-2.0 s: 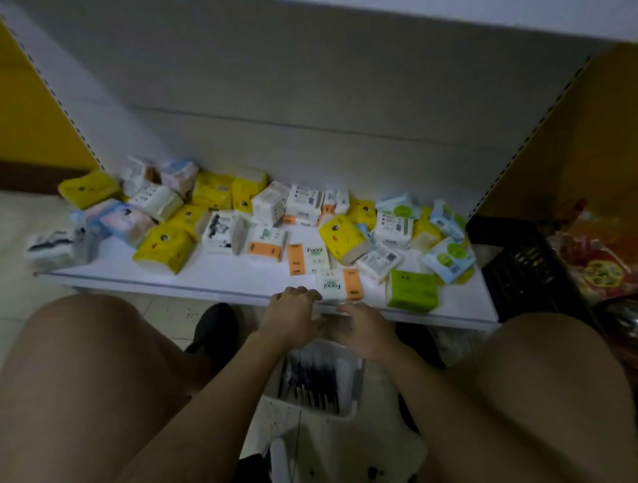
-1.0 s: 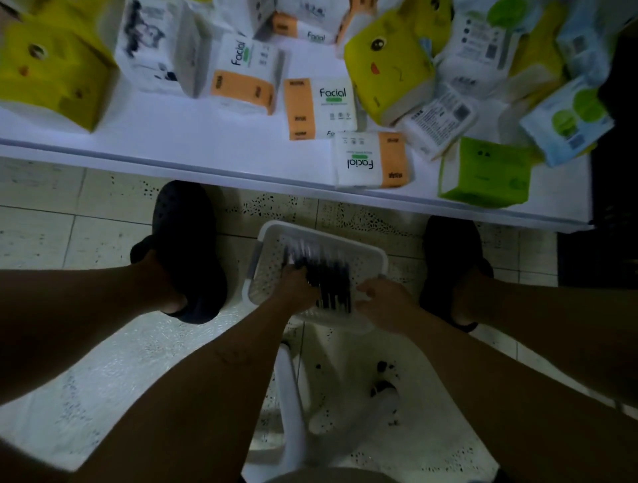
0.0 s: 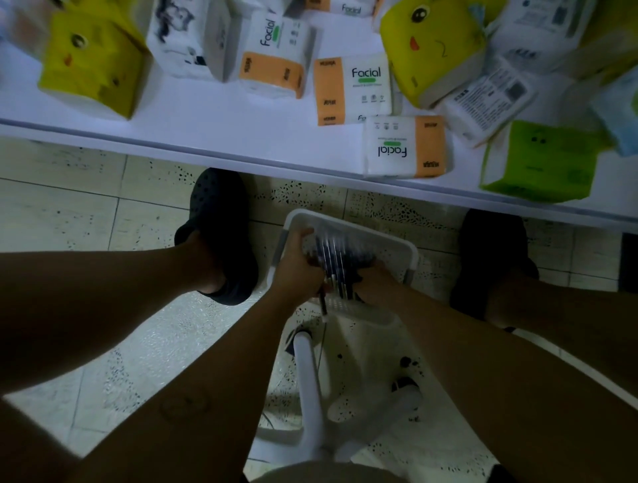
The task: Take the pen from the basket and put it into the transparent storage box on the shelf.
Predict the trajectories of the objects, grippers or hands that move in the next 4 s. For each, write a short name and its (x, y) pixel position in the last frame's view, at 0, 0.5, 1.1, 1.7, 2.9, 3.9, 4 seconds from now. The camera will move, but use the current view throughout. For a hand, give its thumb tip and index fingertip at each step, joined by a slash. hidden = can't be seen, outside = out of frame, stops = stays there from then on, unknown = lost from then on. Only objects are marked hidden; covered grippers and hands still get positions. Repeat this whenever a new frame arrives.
black pen with clear cap: (322, 297) (332, 293) (348, 257) hidden hidden hidden hidden
black pen with clear cap: hidden (373, 286) (418, 259) hidden hidden hidden hidden
left hand: (321, 275)/(313, 230) (340, 253)/(333, 233) (379, 203)/(387, 180) unknown
right hand: (353, 281)/(354, 285) (377, 276)/(368, 278) (416, 228)/(442, 259) unknown

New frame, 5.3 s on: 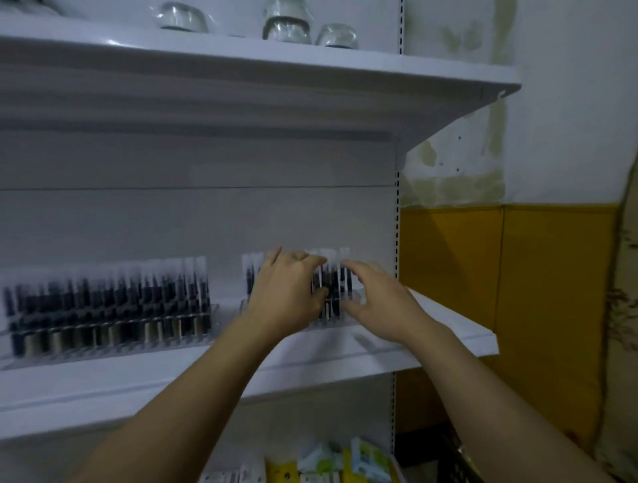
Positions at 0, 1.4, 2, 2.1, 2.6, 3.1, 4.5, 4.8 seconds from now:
black pen with clear cap: hidden hidden hidden hidden hidden outside outside (321, 396)
black pen with clear cap: hidden hidden hidden hidden hidden hidden outside (355, 406)
left hand: (328, 287)/(326, 255) outside outside outside outside outside outside/(285, 440) (331, 356)/(327, 321)
right hand: (341, 298)/(340, 256) outside outside outside outside outside outside/(310, 453) (339, 363)/(339, 339)

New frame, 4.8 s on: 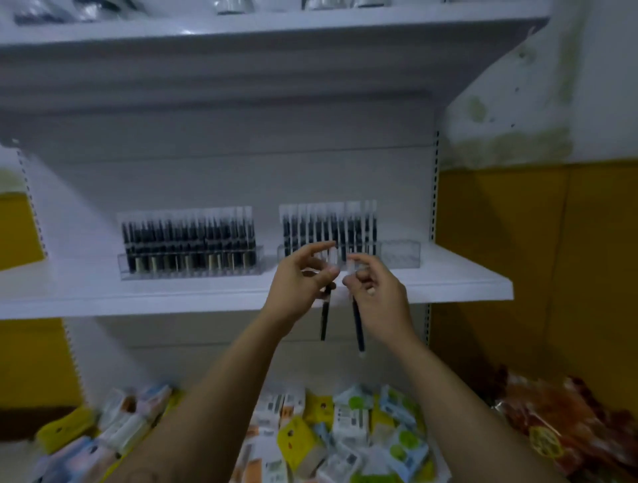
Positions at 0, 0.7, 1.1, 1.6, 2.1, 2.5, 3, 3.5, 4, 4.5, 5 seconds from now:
black pen with clear cap: (328, 296) (373, 199) (371, 209) (367, 229) hidden hidden hidden hidden hidden hidden hidden
black pen with clear cap: (356, 308) (387, 200) (382, 211) (375, 228) (374, 223) hidden hidden hidden hidden hidden hidden
left hand: (337, 267)/(337, 242) (380, 176)/(375, 161) (381, 190)/(376, 180) (374, 203)/(369, 196) (361, 218)/(361, 193) (304, 292)/(297, 272) (256, 478)/(249, 440) outside outside outside outside
right hand: (345, 275)/(345, 256) (384, 177)/(394, 163) (380, 190)/(387, 177) (376, 222)/(370, 190) (373, 223)/(382, 186) (312, 294)/(316, 262) (264, 480)/(271, 434) outside outside outside outside

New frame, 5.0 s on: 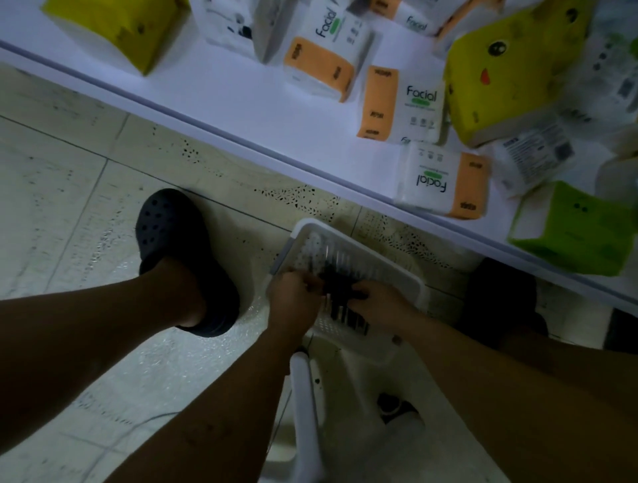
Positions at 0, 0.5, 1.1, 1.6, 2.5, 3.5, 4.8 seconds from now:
black pen with clear cap: hidden (312, 315) (307, 312) (398, 341) hidden hidden hidden
black pen with clear cap: hidden hidden (362, 320) (426, 320) hidden hidden hidden
left hand: (317, 283)/(321, 286) (324, 305)/(314, 249) (309, 281)/(311, 244) (384, 268)/(394, 244) unknown
right hand: (346, 300)/(349, 293) (333, 299)/(327, 306) (346, 305)/(352, 302) (426, 292)/(428, 258) unknown

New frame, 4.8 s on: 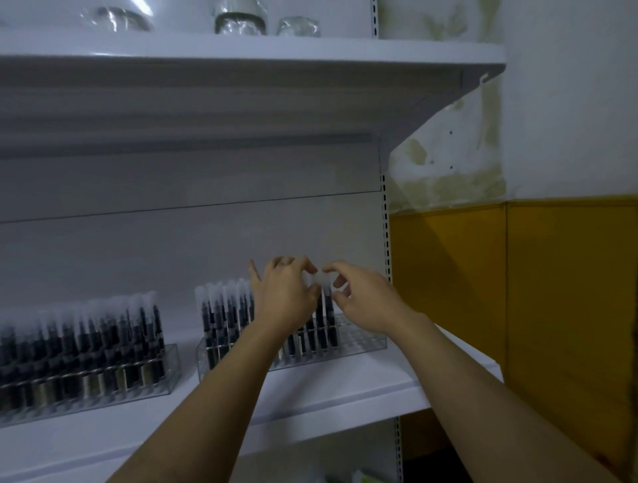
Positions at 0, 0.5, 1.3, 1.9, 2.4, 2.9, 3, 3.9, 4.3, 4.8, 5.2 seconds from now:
left hand: (318, 280)/(314, 270) (299, 327)/(294, 291) outside outside outside outside outside outside outside outside outside
right hand: (332, 291)/(321, 266) (314, 324)/(322, 266) outside outside outside outside outside outside outside outside outside

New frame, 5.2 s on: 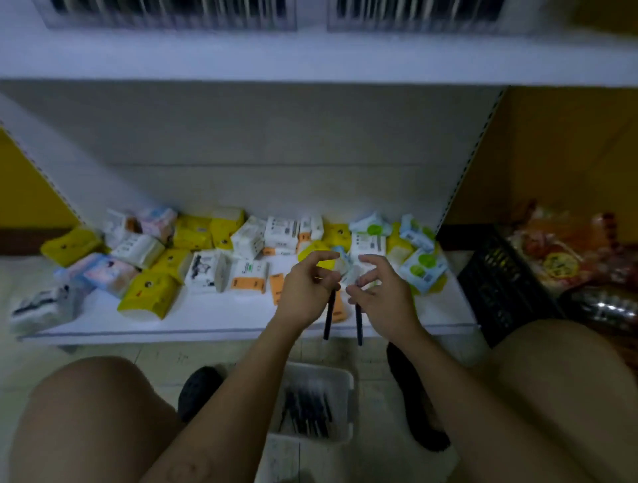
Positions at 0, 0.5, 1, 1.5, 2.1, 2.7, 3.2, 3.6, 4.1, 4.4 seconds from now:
black pen with clear cap: (332, 301) (421, 182) outside outside outside outside outside outside outside hidden
black pen with clear cap: (358, 307) (471, 178) outside outside outside outside outside outside outside outside
left hand: (337, 273)/(339, 258) (443, 138)/(469, 108) outside outside outside outside outside outside outside outside
right hand: (348, 287)/(355, 261) (468, 134)/(491, 95) outside outside outside outside outside outside outside outside

